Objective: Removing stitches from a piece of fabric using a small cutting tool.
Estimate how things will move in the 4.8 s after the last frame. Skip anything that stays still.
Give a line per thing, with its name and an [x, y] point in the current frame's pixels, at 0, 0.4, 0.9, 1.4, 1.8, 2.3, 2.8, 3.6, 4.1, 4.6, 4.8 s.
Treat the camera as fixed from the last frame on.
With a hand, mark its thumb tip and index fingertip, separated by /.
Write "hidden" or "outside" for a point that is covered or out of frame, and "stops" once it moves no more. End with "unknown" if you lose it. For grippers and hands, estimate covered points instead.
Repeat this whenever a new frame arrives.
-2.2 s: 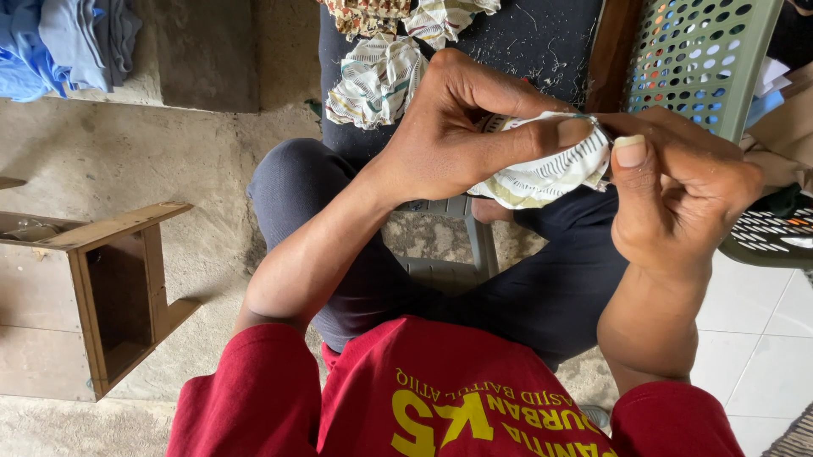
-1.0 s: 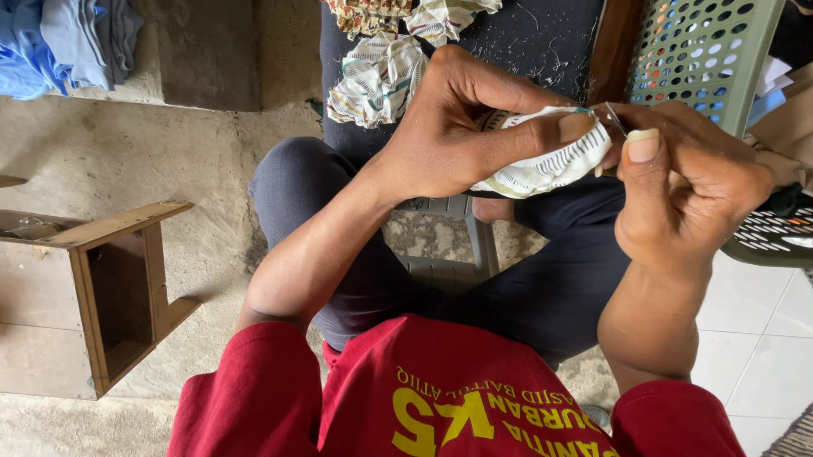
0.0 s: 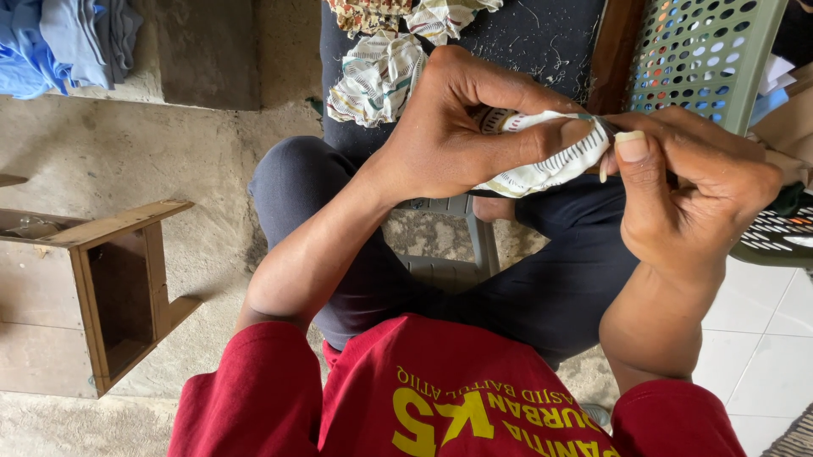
white striped fabric piece: [551, 159] [552, 154] [551, 157] [555, 149] [526, 111] [563, 85] [561, 120] [535, 140] [556, 125] [544, 106] [547, 107]
black metal thread snips: [610, 132] [620, 119] [664, 138] [687, 144] [676, 145] [756, 96] outside [698, 118] [809, 128] [800, 130] [795, 123]
left hand: [580, 129]/[590, 130] [571, 118]/[581, 139] [576, 123]/[575, 143] [557, 113]/[557, 133] [496, 18]/[497, 57] [502, 2]/[487, 50] [554, 98]/[529, 117] [518, 153]/[500, 121] [508, 28]/[500, 43] [487, 1]/[442, 77] outside/[459, 73]
right hand: [629, 127]/[606, 156] [644, 127]/[614, 156] [624, 159]/[640, 53] [601, 145]/[626, 138] [590, 166]/[660, 195] [674, 110]/[694, 88] [744, 71]/[742, 68] [615, 155]/[625, 150] [681, 161]/[700, 155] [685, 149]/[709, 147] [689, 143]/[714, 140]

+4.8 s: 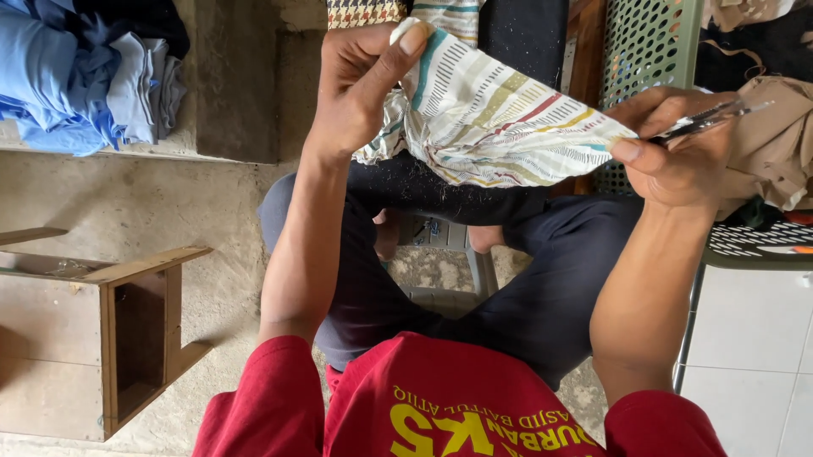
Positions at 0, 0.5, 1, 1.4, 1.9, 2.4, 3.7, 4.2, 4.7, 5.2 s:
white striped fabric piece: [493, 119] [467, 161] [472, 150] [506, 139] [497, 157] [497, 163] [519, 150] [523, 158] stops
black metal thread snips: [692, 123] [556, 124] [574, 120] [623, 125] [610, 129] [601, 148] [614, 143] [586, 151] [576, 154] [575, 155]
left hand: [422, 34]/[418, 93] [499, 146]/[492, 155] [507, 154]/[472, 159] [497, 145]/[495, 134] [515, 134]/[524, 132] [512, 127]/[521, 122] [530, 127]/[530, 120] [530, 147]/[530, 128] stops
right hand: [617, 146]/[638, 143] [504, 138]/[501, 113] [508, 122]/[517, 118] [549, 120]/[559, 116] [531, 139]/[546, 103] [531, 152]/[547, 149] [594, 164]/[578, 123] [600, 154]/[577, 190] [587, 159]/[575, 171] [585, 159]/[568, 161]

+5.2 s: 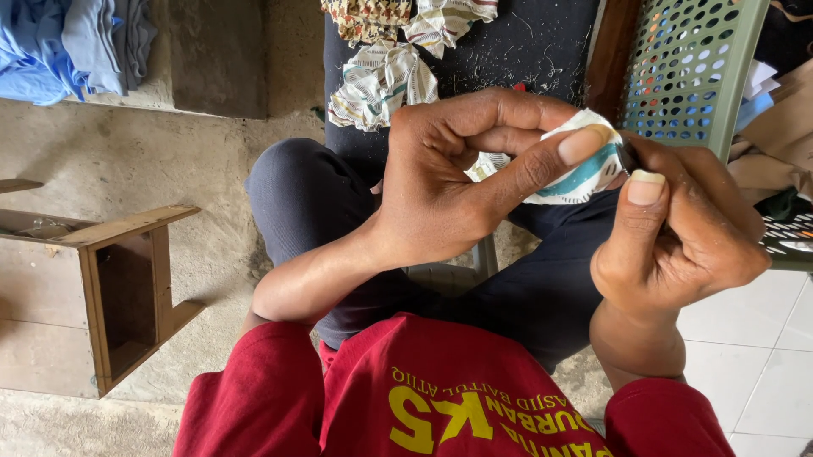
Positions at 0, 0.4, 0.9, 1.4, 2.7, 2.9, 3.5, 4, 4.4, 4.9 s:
black metal thread snips: [629, 160] [634, 160] [634, 160] [633, 163] [635, 163] [646, 161] [630, 158] stops
left hand: [581, 152]/[593, 126] [586, 157]/[596, 131] [585, 156]/[595, 131] [586, 159]/[595, 133] [594, 168]/[599, 142] [591, 165]/[600, 139] [590, 168]/[597, 137] [590, 163]/[597, 137] [592, 168]/[599, 137] [589, 159]/[599, 137]
right hand: [646, 171]/[615, 163] [651, 173]/[614, 155] [656, 175]/[621, 181] [652, 173]/[619, 155] [656, 174]/[630, 197] [671, 170]/[628, 193] [651, 167]/[616, 172] [651, 170]/[621, 196] [657, 169]/[622, 189] [653, 170]/[622, 201]

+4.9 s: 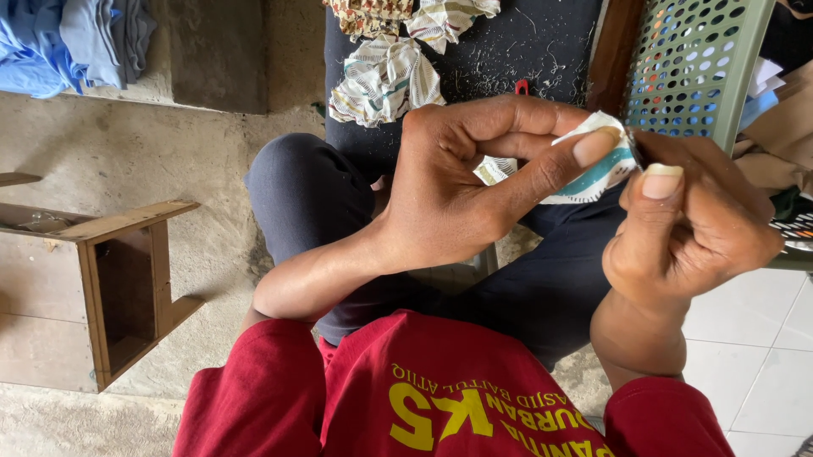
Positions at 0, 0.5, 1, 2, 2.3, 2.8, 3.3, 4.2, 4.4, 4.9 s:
left hand: [595, 155]/[605, 133] [591, 157]/[602, 135] [594, 164]/[601, 137] [595, 171]/[608, 144] [595, 172]/[604, 146] [584, 168]/[607, 150] [593, 172]/[608, 157] [593, 176]/[608, 161] [598, 167]/[616, 157] [595, 155]/[608, 150]
right hand: [658, 167]/[626, 199] [652, 163]/[626, 156] [656, 162]/[620, 168] [657, 165]/[625, 192] [657, 163]/[629, 169] [661, 166]/[616, 186] [649, 164]/[617, 157] [653, 162]/[623, 186] [677, 156]/[634, 203] [672, 157]/[645, 136]

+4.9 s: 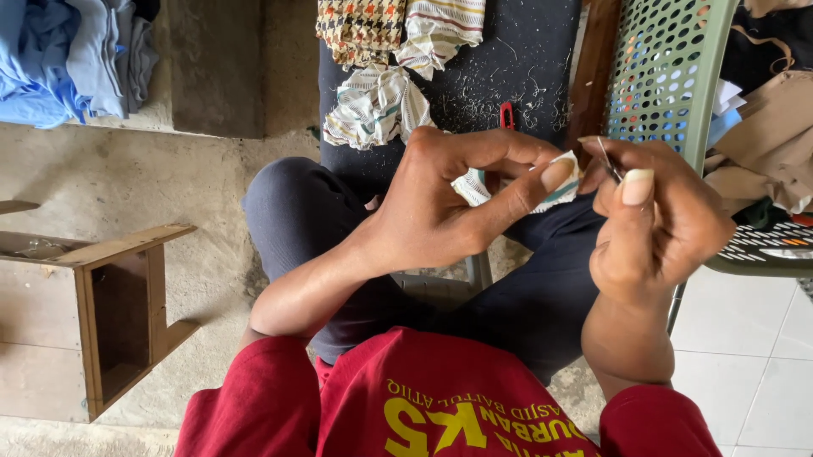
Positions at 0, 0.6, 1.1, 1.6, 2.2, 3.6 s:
white striped fabric piece: [549, 187] [528, 172] [526, 179] [537, 145] [512, 100] [465, 95]
black metal thread snips: [612, 168] [604, 175] [604, 164] [675, 118] [702, 36] [616, 69]
left hand: [558, 175]/[572, 170] [553, 155]/[567, 156] [554, 158]/[558, 152] [534, 155]/[528, 140] [609, 24]/[590, 14] [541, 84]/[543, 74]
right hand: [632, 175]/[610, 156] [573, 162]/[577, 148] [567, 133]/[567, 151] [630, 100]/[625, 119] [608, 30]/[606, 27] [557, 62]/[552, 60]

